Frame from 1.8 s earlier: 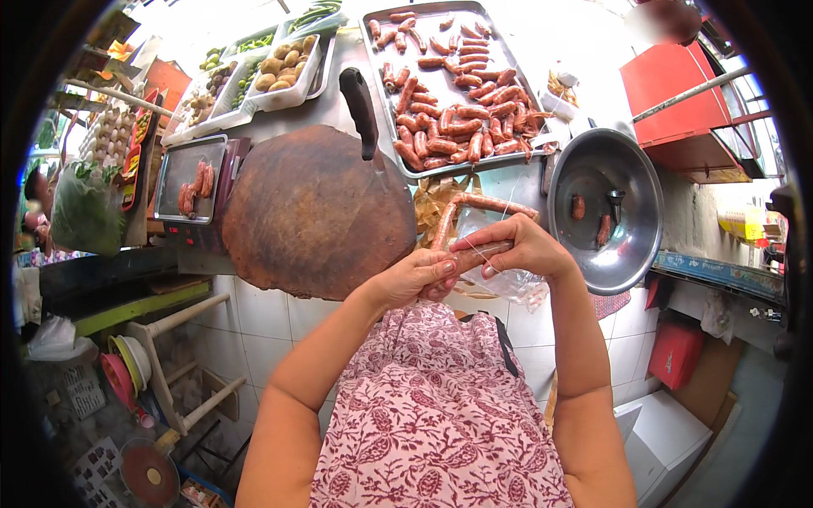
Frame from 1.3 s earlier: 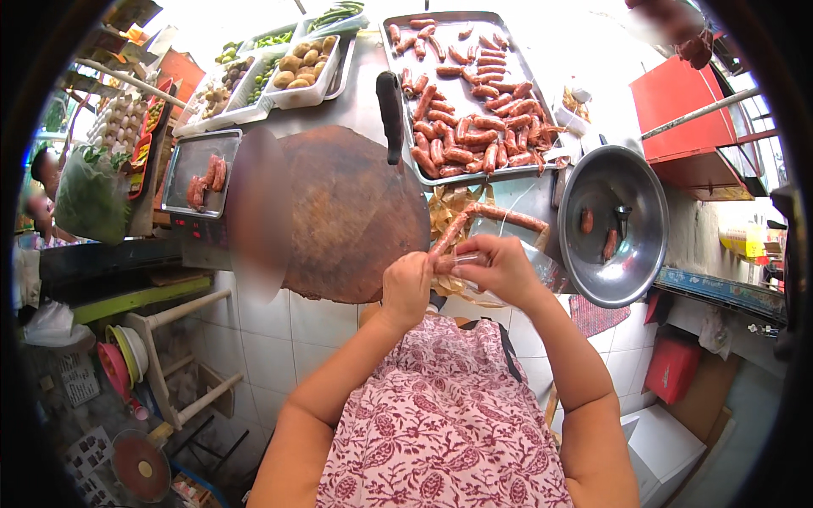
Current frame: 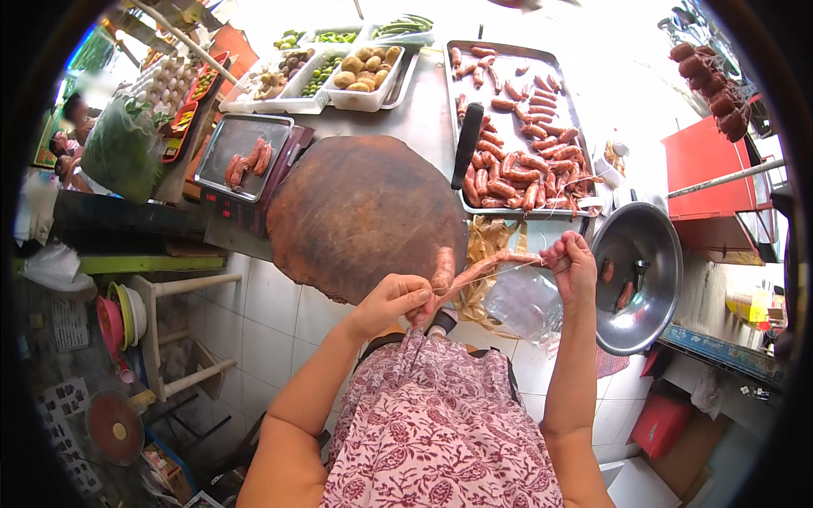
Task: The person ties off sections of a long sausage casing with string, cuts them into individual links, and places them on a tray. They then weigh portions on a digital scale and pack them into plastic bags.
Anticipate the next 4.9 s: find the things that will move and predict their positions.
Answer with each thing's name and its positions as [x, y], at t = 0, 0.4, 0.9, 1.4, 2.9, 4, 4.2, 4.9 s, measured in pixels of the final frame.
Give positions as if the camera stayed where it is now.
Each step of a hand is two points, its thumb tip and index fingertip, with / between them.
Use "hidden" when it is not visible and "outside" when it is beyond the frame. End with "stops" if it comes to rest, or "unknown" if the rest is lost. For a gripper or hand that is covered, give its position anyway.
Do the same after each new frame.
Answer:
long stuffed sausage casing: [445, 292] [468, 285] [442, 297] [436, 299] [437, 296] [429, 291] stops
white tying string: [495, 264] [467, 242] [452, 247] [448, 217] [442, 244] [445, 273] [461, 265] [499, 269]
left hand: [428, 289]/[426, 312] [463, 290]/[463, 283] [441, 246]/[439, 250] [439, 217]/[441, 219] [429, 241]/[432, 232] [428, 279]/[435, 265] [462, 275]/[465, 280] [493, 276]/[495, 302]
right hand: [568, 234]/[562, 232] [481, 304]/[486, 255] [461, 268]/[463, 247] [467, 232]/[458, 218] [451, 258]/[449, 257] [461, 278]/[461, 275] [467, 268]/[463, 260] [514, 270]/[508, 269]

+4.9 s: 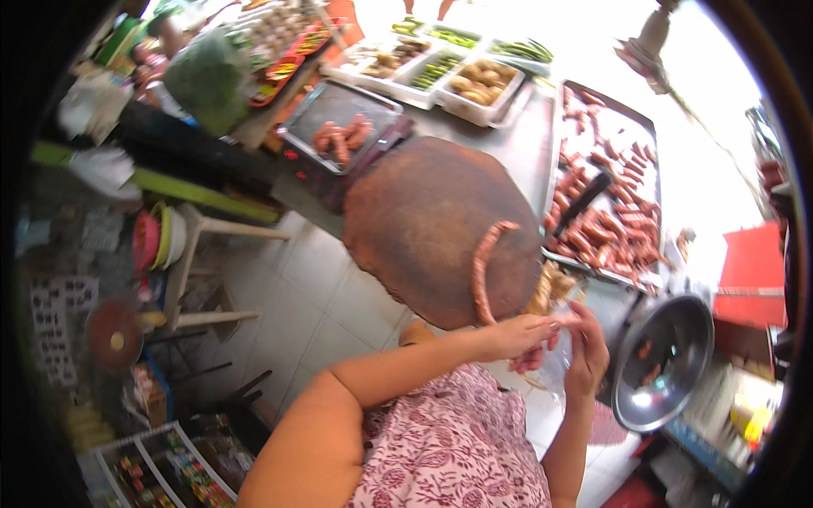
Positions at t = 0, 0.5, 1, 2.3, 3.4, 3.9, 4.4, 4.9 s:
white tying string: [563, 320] [602, 316] [588, 333] [513, 295] stops
clear plastic bag: [554, 368] [554, 368] [554, 368] [546, 348] [549, 368] [388, 245] [352, 250] [311, 226]
left hand: [555, 325]/[548, 348] [552, 329]/[564, 318] [548, 336]/[551, 334] [505, 356]/[521, 350] [488, 354]/[493, 357] [370, 250]/[365, 264] [317, 248]/[331, 235] [272, 232]/[280, 209]
right hand: [575, 325]/[571, 322] [565, 332]/[563, 334] [556, 345]/[560, 339] [559, 365]/[576, 371] [593, 372]/[593, 370] [349, 271]/[357, 246] [350, 238]/[349, 235] [337, 214]/[342, 212]

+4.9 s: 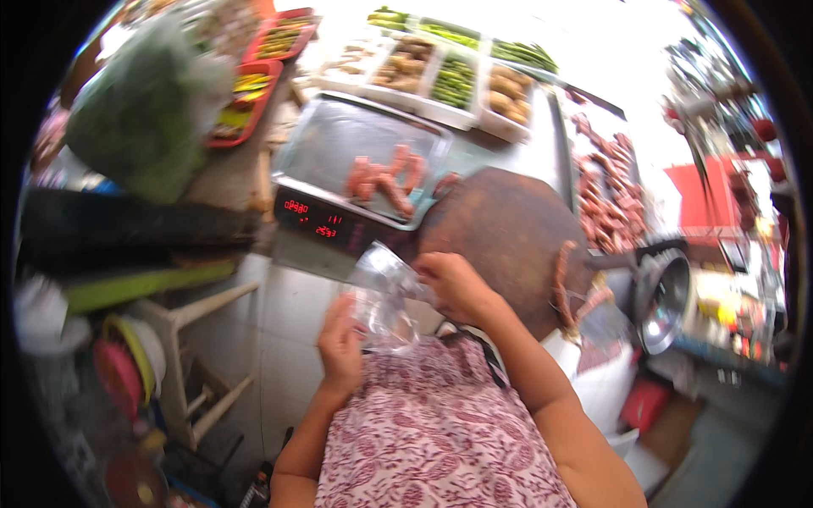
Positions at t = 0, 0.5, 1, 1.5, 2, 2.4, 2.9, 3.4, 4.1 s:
clear plastic bag: [386, 298] [480, 267] [486, 274] [486, 274] [488, 273] [489, 273] [489, 265] [486, 265] [502, 275]
short sausage link: [446, 185] [446, 185] [454, 172] [474, 157] [433, 160] [394, 166] [339, 176] stops
left hand: [350, 327]/[351, 296] [463, 312]/[474, 297] [447, 175]/[444, 175] [473, 148]/[473, 145] [342, 171]/[348, 153] [362, 193]/[376, 167] [423, 260]/[434, 224] [447, 297]/[454, 256] [538, 326]/[556, 296]
right hand: [421, 278]/[419, 272] [532, 320]/[532, 315] [518, 345]/[518, 341] [527, 340]/[526, 337] [505, 313]/[503, 308] [496, 311]/[495, 307] [487, 304]/[485, 298] [474, 296]/[472, 286] [542, 314]/[537, 304]

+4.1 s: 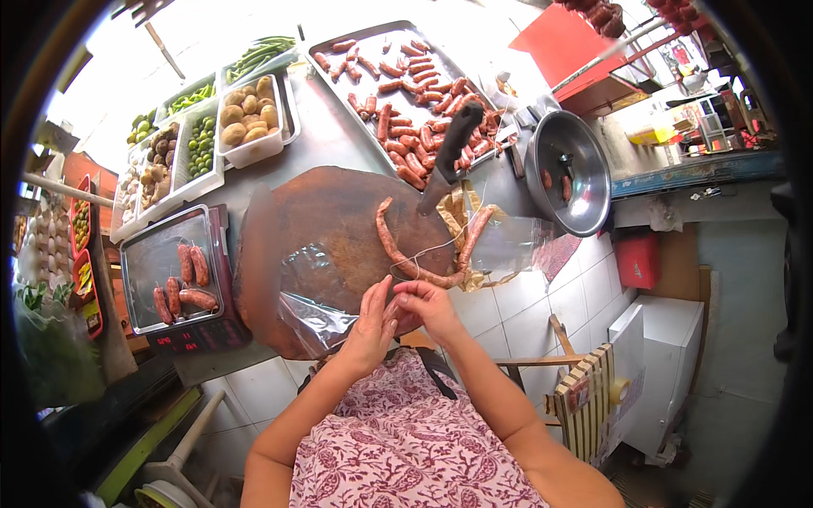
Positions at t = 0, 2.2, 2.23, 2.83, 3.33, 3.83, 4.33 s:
clear plastic bag: [314, 300] [325, 326] [323, 332] [294, 355] [273, 421] [205, 393] [250, 340]
short sausage link: [174, 297] [174, 297] [174, 297] [174, 297] [174, 297] [157, 288] hidden
left hand: [396, 317]/[389, 277] [326, 356]/[320, 344] [326, 358]/[320, 348] [300, 395]/[292, 374] [254, 425]/[250, 417] [216, 415]/[196, 392] [268, 384]/[245, 351]
right hand: [401, 297]/[395, 288] [338, 334]/[305, 318] [335, 336]/[299, 321] [311, 340]/[288, 335] [187, 302]/[187, 288] [162, 301]/[155, 281] [275, 377]/[263, 364]

